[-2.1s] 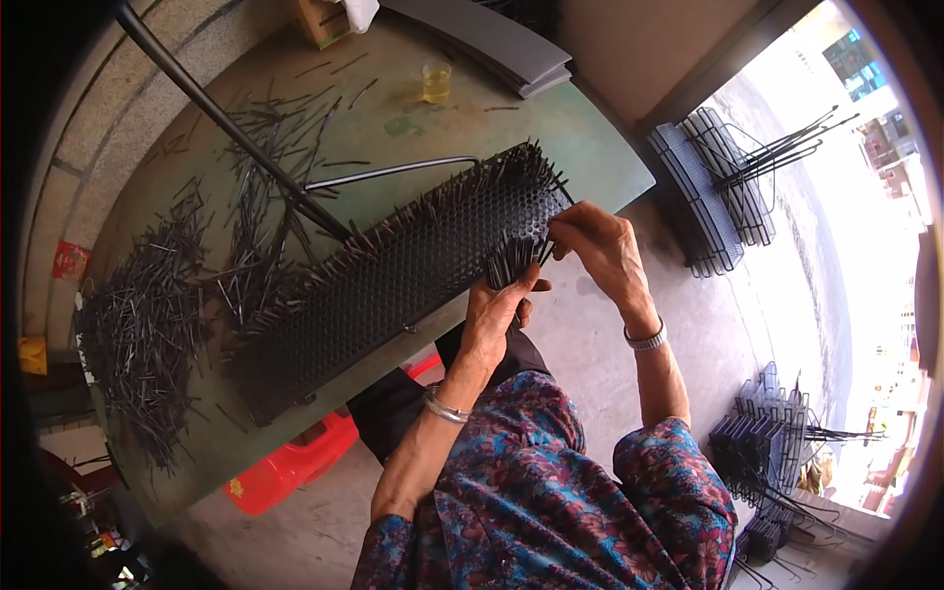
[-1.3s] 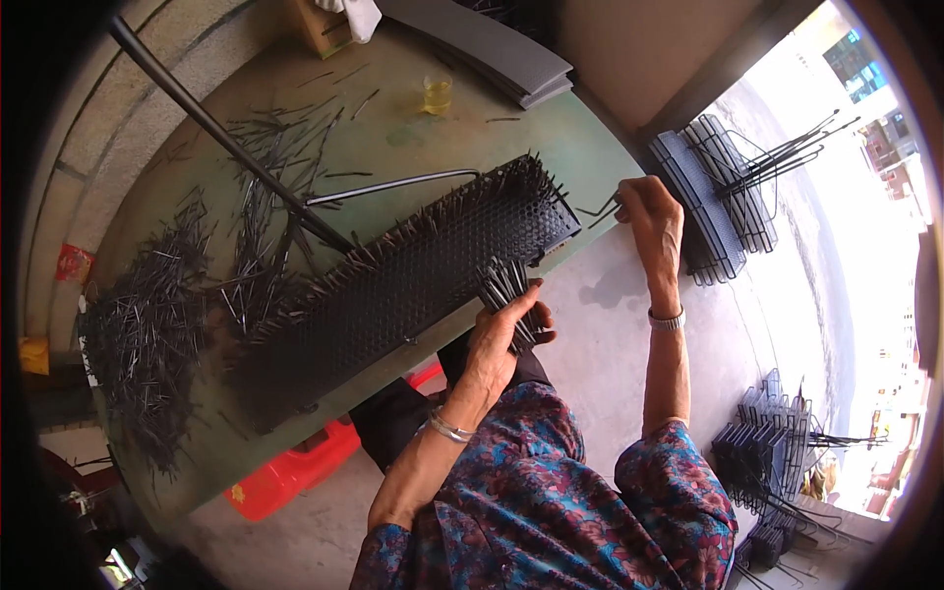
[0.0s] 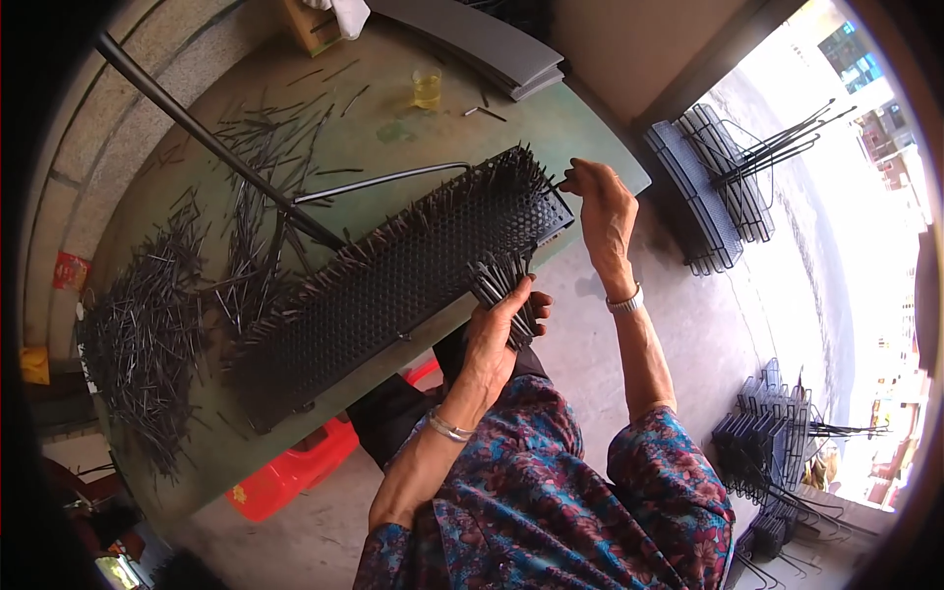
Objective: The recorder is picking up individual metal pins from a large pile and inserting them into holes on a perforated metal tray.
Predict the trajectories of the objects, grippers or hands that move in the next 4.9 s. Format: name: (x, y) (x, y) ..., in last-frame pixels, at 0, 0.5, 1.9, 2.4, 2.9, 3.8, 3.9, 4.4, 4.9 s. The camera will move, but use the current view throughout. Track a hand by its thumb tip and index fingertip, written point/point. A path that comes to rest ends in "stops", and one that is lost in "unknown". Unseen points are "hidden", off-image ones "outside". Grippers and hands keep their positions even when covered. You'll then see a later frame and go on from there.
bundle of black pins: (500, 288) (500, 283) (501, 284) (509, 287) (493, 281) (541, 266) (527, 247) (481, 239) (433, 232)
bent black pin: hidden hidden hidden (533, 267) (571, 194) hidden hidden hidden hidden
left hand: (525, 279)/(534, 282) (522, 276)/(531, 275) (531, 279)/(532, 281) (541, 285)/(543, 284) (519, 270)/(526, 270) (539, 261)/(547, 268) (533, 253)/(541, 264) (486, 229)/(496, 241) (444, 221)/(449, 220)
right hand: (582, 173)/(576, 164) (548, 188)/(554, 170) (568, 190)/(571, 184) (540, 257)/(536, 259) (594, 185)/(598, 186) (592, 184)/(593, 177) (593, 176)/(594, 166) (567, 153)/(576, 143) (496, 233)/(453, 216)

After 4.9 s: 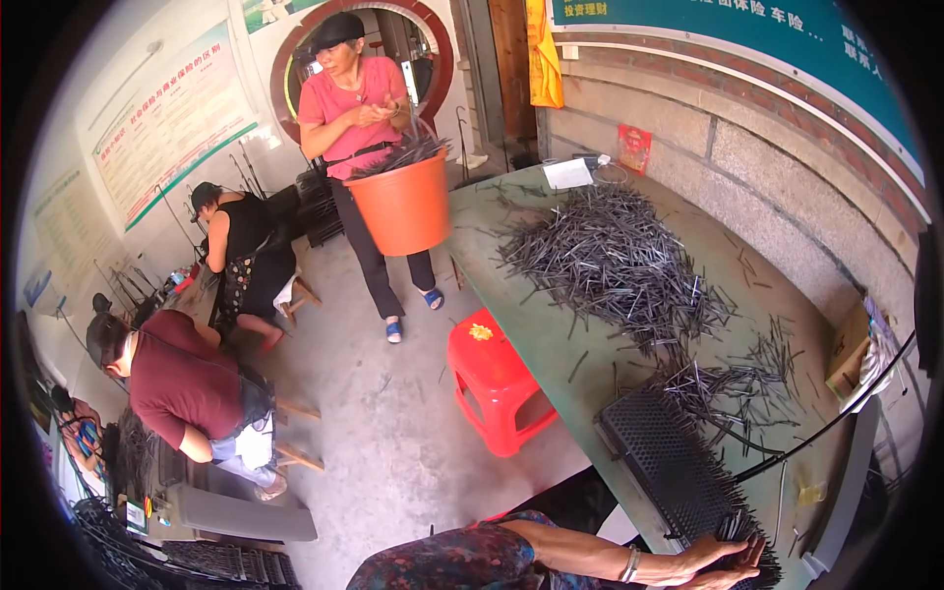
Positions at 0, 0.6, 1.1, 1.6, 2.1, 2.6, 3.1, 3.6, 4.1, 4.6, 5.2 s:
bundle of black pins: (733, 534) (721, 567) (705, 583) (690, 577) (688, 575) (690, 578) (692, 579) (699, 579) (689, 584) (693, 578) (692, 576)
bent black pin: hidden hidden hidden hidden hidden hidden hidden hidden hidden outside (770, 586)
left hand: (740, 539)/(741, 543) (722, 582)/(718, 585) outside outside (693, 588)/outside outside outside outside outside outside (697, 589)/outside
right hand: (755, 574)/(756, 547) (741, 576)/(739, 573) outside outside outside (773, 587)/(775, 587) (771, 572)/(775, 570) (767, 572)/(773, 569) outside outside outside

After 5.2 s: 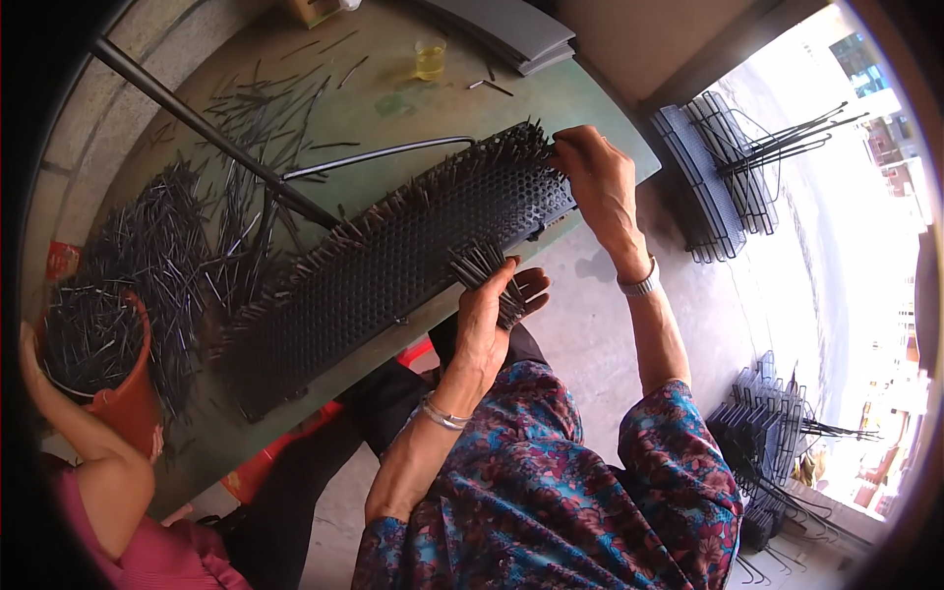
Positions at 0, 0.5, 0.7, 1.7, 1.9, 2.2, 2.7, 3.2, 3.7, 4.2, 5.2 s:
bent black pin: hidden hidden hidden hidden hidden hidden (530, 254) (564, 163) hidden hidden hidden
left hand: (508, 264)/(519, 261) (508, 263)/(520, 259) (504, 263)/(516, 260) (501, 263)/(510, 264) (518, 264)/(527, 265) (513, 262)/(522, 262) (527, 267)/(535, 268) (508, 260)/(520, 257) (515, 262)/(528, 263) (517, 260)/(529, 260) (526, 265)/(535, 265)
right hand: (566, 144)/(563, 140) (557, 142)/(555, 136) (543, 136)/(538, 129) (689, 191)/(703, 155) (628, 230)/(624, 183) (591, 210)/(584, 189) (543, 240)/(540, 238) (581, 155)/(580, 153) (560, 157)/(560, 148) (554, 159)/(551, 149) (552, 152)/(554, 149)

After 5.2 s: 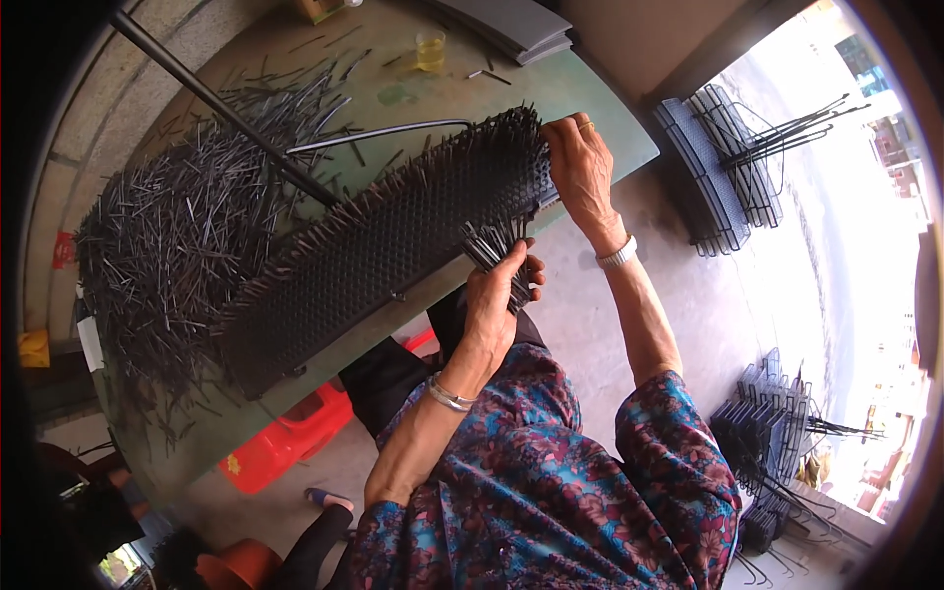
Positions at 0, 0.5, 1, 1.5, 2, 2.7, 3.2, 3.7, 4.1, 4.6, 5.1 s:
bundle of black pins: (496, 248) (496, 247) (490, 248) (487, 265) (503, 256) (480, 257) (479, 257) (495, 229) (477, 219) (492, 222) (472, 252)
bent black pin: hidden hidden (528, 224) (530, 231) (538, 225) (526, 227) (517, 229) hidden hidden hidden (507, 227)
left hand: (522, 244)/(532, 245) (522, 242)/(532, 243) (519, 239)/(527, 249) (515, 259)/(523, 268) (525, 253)/(534, 268) (504, 257)/(514, 268) (508, 248)/(517, 262) (514, 224)/(525, 243) (492, 207)/(502, 222) (506, 229)/(516, 252) (501, 247)/(511, 261)
right hand: (546, 134)/(549, 131) (565, 130)/(568, 126) (548, 174)/(548, 178) (543, 137)/(547, 128) (554, 134)/(561, 127) (542, 129)/(554, 127) (556, 130)/(565, 129) (587, 127)/(591, 114) (579, 115)/(576, 103) (580, 137)/(573, 130) (523, 203)/(521, 202)

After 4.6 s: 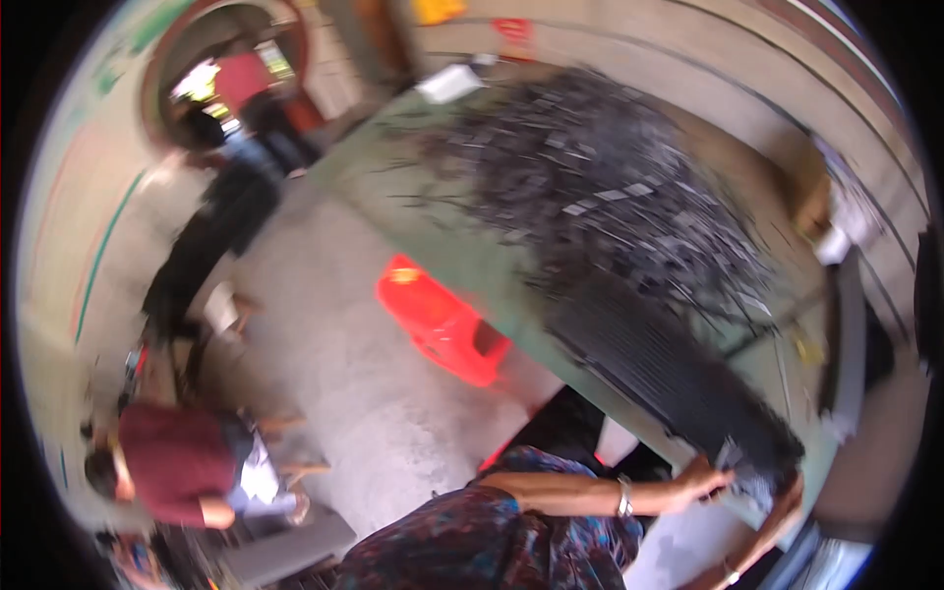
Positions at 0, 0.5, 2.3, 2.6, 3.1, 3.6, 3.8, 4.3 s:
bundle of black pins: (733, 462) (710, 460) (689, 435) (475, 353) (502, 367) (666, 434) (692, 442) (709, 452)
left hand: (732, 473)/(719, 487) (720, 476)/(711, 487) (702, 452)/(685, 468) (500, 355)/(492, 371) (527, 368)/(527, 380) (678, 449)/(674, 459) (707, 452)/(696, 467) (723, 466)/(711, 478)
right hand: (792, 478)/(792, 470) (756, 475)/(752, 472) (793, 476)/(798, 469) (787, 479)/(789, 469) (723, 455)/(730, 439) (670, 471)/(692, 448) (728, 478)/(739, 462) (736, 474)/(729, 466)

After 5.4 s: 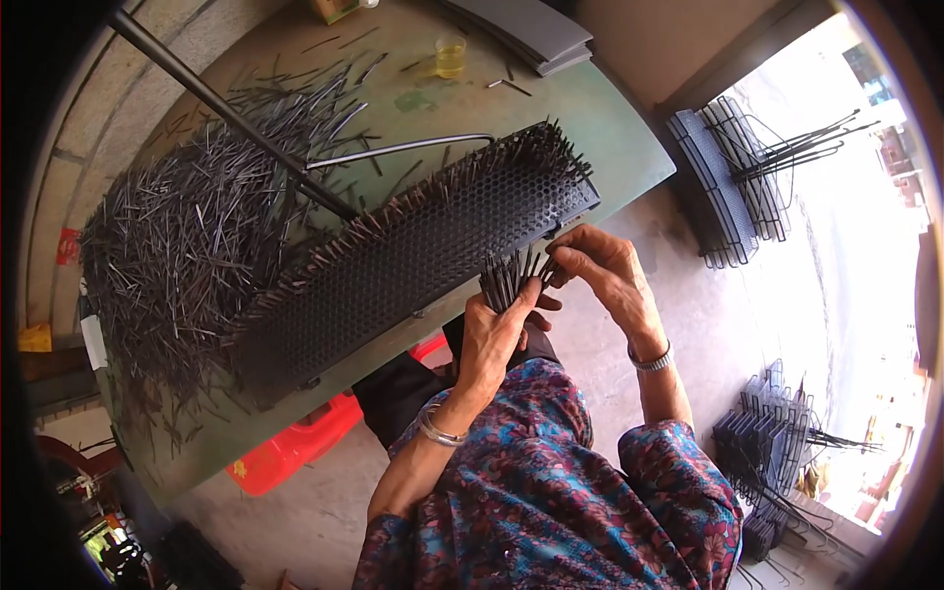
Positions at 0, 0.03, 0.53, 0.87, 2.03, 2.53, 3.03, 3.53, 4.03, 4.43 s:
bent black pin: (546, 271) (548, 268) (596, 170) (590, 169) hidden hidden hidden hidden hidden hidden
bent black pin: hidden hidden hidden hidden hidden hidden (552, 258) (614, 186) (605, 179) (603, 181)
left hand: (536, 277)/(546, 292) (538, 273)/(548, 288) (522, 263)/(533, 265) (524, 265)/(536, 268) (525, 263)/(535, 265) (530, 260)/(542, 265) (551, 271)/(557, 276) (512, 257)/(521, 258) (513, 263)/(522, 259) (512, 267)/(523, 267)
right hand: (560, 251)/(553, 252) (563, 247)/(556, 249) (621, 167)/(616, 160) (613, 162)/(612, 156) (597, 170)/(592, 163) (589, 182)/(591, 164) (559, 248)/(556, 244) (646, 180)/(645, 177) (625, 173)/(629, 178) (625, 172)/(627, 177)

